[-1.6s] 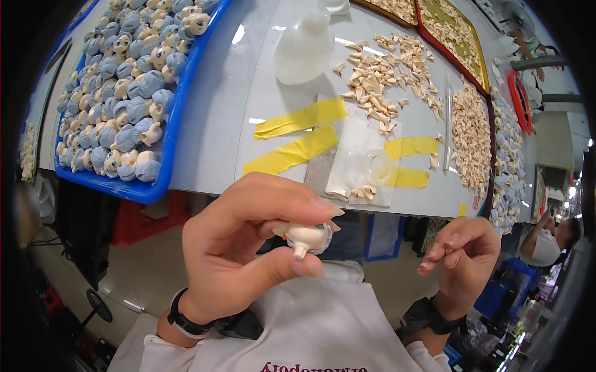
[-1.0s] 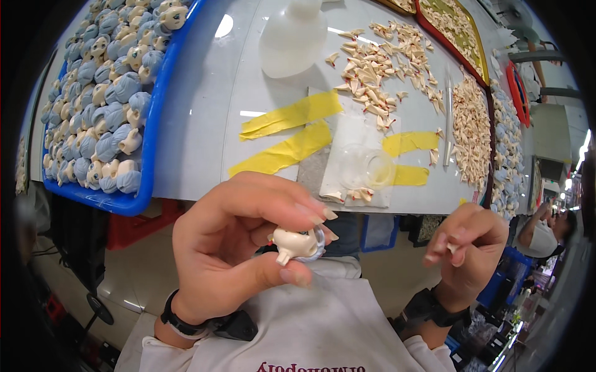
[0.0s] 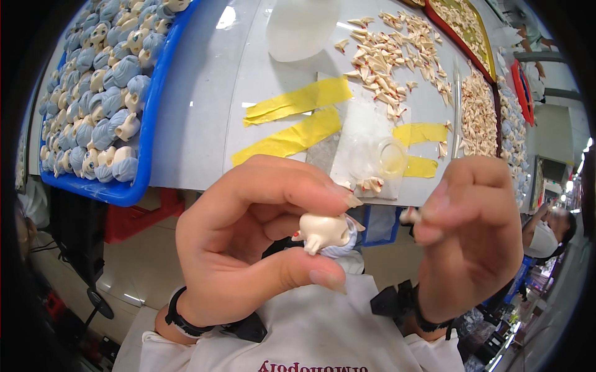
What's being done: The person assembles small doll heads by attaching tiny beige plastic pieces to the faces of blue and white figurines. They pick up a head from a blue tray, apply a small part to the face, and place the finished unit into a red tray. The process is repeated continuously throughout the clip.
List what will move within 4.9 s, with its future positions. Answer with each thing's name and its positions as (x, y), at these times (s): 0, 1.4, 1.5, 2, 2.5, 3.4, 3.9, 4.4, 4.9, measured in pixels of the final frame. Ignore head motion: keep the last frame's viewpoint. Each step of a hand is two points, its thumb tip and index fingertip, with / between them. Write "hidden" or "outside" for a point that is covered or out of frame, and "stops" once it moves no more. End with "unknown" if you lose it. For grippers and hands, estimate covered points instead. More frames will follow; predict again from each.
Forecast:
blue-haired doll head: (327, 233) (520, 178) (525, 178) hidden hidden hidden hidden hidden hidden
blue-haired doll head: hidden hidden hidden hidden hidden hidden (260, 224) (288, 234) (331, 242)
small beige doll ear: hidden hidden hidden hidden hidden hidden (508, 222) (398, 156) (393, 248)
left hand: (361, 300)/(317, 188) (230, 222)/(193, 133) (139, 193)/(127, 135) unknown
right hand: (404, 217)/(428, 209) (519, 177)/(521, 169) (526, 178)/(530, 169) (491, 153)/(494, 148) (497, 150)/(498, 146) (525, 172)/(526, 170) (511, 223)/(509, 215) (429, 150)/(429, 145) (411, 216)/(429, 214)

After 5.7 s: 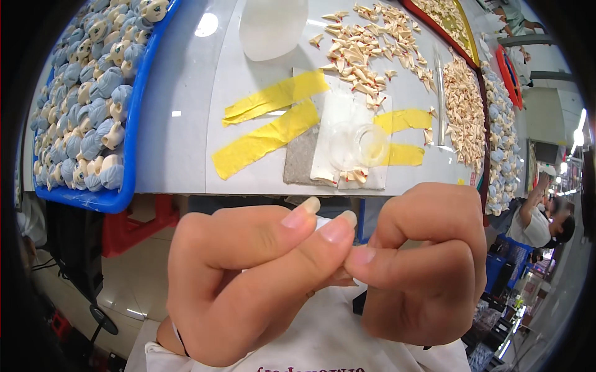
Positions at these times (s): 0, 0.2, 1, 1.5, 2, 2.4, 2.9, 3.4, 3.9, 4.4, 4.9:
blue-haired doll head: (321, 224) (311, 212) (288, 220) (281, 216) (284, 236) (280, 218) (301, 220) (302, 240) (328, 239) (354, 238) (508, 150)
small beige doll ear: hidden hidden (301, 234) (272, 223) (258, 240) (255, 211) (273, 221) (271, 251) hidden hidden hidden
small beige doll ear: hidden hidden hidden (460, 170) (423, 138) (388, 147) (361, 227) (331, 239) hidden hidden hidden
left hand: (330, 257)/(322, 235) (321, 254)/(312, 229) (301, 245)/(280, 190) (333, 277)/(274, 165) (318, 282)/(282, 214) (318, 259)/(279, 182) (341, 263)/(286, 165) (330, 319)/(285, 205) (332, 257)/(335, 226) (322, 275)/(299, 257) (255, 258)/(186, 199)
right hand: (369, 234)/(352, 255) (348, 231)/(341, 242) (438, 94)/(443, 92) (460, 174)/(464, 154) (428, 147)/(442, 135) (403, 151)/(411, 140) (362, 229)/(381, 218) (342, 234)/(351, 236) (320, 311)/(339, 182) (341, 306)/(365, 201) (504, 163)/(516, 134)

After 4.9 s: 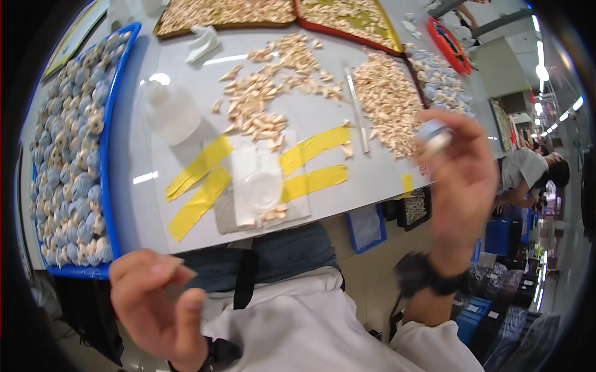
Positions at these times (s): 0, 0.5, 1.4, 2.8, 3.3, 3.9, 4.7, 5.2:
blue-haired doll head: (433, 138) (466, 136) hidden hidden hidden hidden hidden hidden
blue-haired doll head: hidden hidden hidden (125, 279) (188, 265) (205, 256) (252, 281) (261, 299)
small beige doll ear: hidden hidden hidden hidden hidden (289, 193) (274, 302) (267, 299)
left hand: (202, 293)/(153, 262) (119, 267)/(110, 242) (88, 71)/(100, 49) (142, 297)/(123, 258) (202, 280)/(195, 246) (211, 275)/(206, 233) (263, 297)/(243, 259) (280, 310)/(249, 278)
right hand: (431, 154)/(439, 117) (465, 138)/(466, 128) (428, 122)/(426, 116) (436, 130)/(435, 128) (394, 133)/(393, 122) (306, 188)/(302, 172) (269, 309)/(289, 289) (262, 295)/(270, 293)

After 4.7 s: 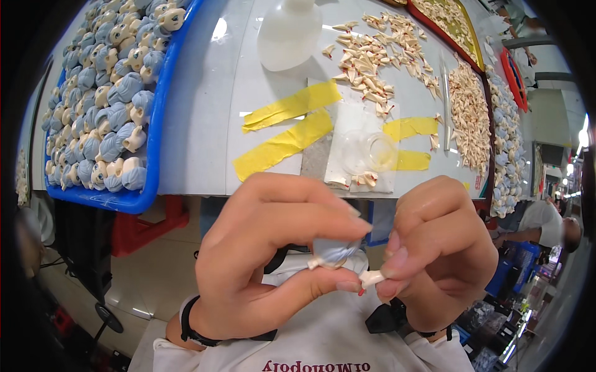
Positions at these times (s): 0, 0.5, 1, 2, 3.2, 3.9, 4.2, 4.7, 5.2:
blue-haired doll head: (335, 249) (341, 273) (262, 219) (275, 236) (297, 229) (319, 218) (339, 242) (357, 249) hidden
small beige doll ear: (371, 278) (357, 274) (274, 232) (289, 244) (279, 229) (290, 215) (311, 250) hidden hidden
small beige doll ear: hidden hidden hidden hidden (435, 135) (394, 223) (358, 245) (376, 245) hidden
left hand: (336, 270)/(338, 221) (351, 287)/(343, 245) (300, 261)/(266, 191) (299, 259)/(291, 214) (335, 273)/(302, 211) (352, 282)/(313, 180) (364, 311)/(319, 205) (361, 264)/(370, 235) (216, 195)/(202, 151)
right hand: (357, 286)/(398, 264) (339, 268)/(378, 267) (445, 96)/(446, 80) (500, 124)/(493, 112) (438, 143)/(452, 134) (391, 228)/(416, 213) (353, 237)/(383, 245) (377, 303)/(401, 181) (518, 177)/(522, 166)

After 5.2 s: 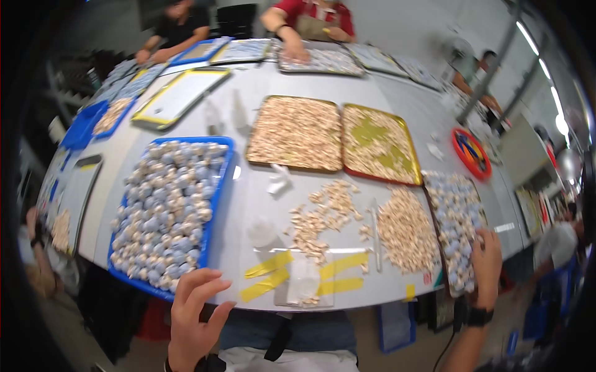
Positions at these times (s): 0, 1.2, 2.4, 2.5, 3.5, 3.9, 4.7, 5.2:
blue-haired doll head: hidden hidden (248, 316) (253, 315) (264, 313) (265, 311) (284, 324) (267, 313)
small beige doll ear: hidden hidden (418, 218) (418, 218) (372, 273) (314, 284) (286, 325) (274, 318)
left hand: (230, 305)/(224, 287) (185, 253)/(165, 216) (247, 322)/(244, 309) (254, 323)/(251, 310) (259, 319)/(266, 304) (270, 324)/(268, 299) (291, 343)/(281, 311) (281, 334)/(266, 305)
right hand: (480, 245)/(481, 233) (436, 271)/(441, 256) (420, 227)/(423, 221) (420, 225)/(422, 219) (375, 280)/(376, 268) (329, 284)/(328, 277) (294, 320)/(294, 317) (344, 262)/(346, 246)

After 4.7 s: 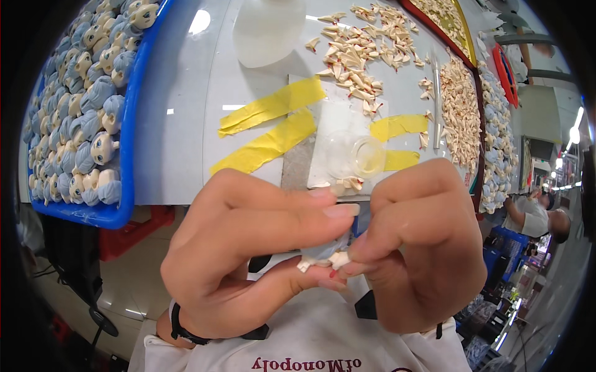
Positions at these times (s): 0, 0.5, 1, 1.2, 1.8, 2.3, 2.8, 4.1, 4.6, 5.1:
blue-haired doll head: (323, 249) (280, 221) (267, 211) (263, 205) (273, 234) (290, 208) (304, 237) (508, 157) hidden hidden
small beige doll ear: (339, 259) (296, 232) (285, 219) (272, 219) (247, 223) hidden hidden hidden hidden hidden
small beige doll ear: hidden hidden hidden hidden (438, 145) (379, 159) (355, 246) hidden hidden hidden
left hand: (335, 286)/(320, 221) (312, 269)/(278, 201) (304, 256)/(266, 186) (304, 252)/(257, 167) (313, 286)/(271, 204) (306, 285)/(267, 231) (326, 289)/(296, 210) (296, 286)/(260, 259) (65, 134)/(48, 110) (66, 159)/(58, 121)
right hand: (348, 241)/(368, 244) (438, 128)/(453, 101) (405, 93)/(408, 83) (463, 95)/(459, 79) (431, 160)/(449, 146) (398, 164)/(402, 154) (338, 270)/(374, 248) (512, 159)/(512, 147) (477, 132)/(479, 118) (484, 121)/(485, 117)

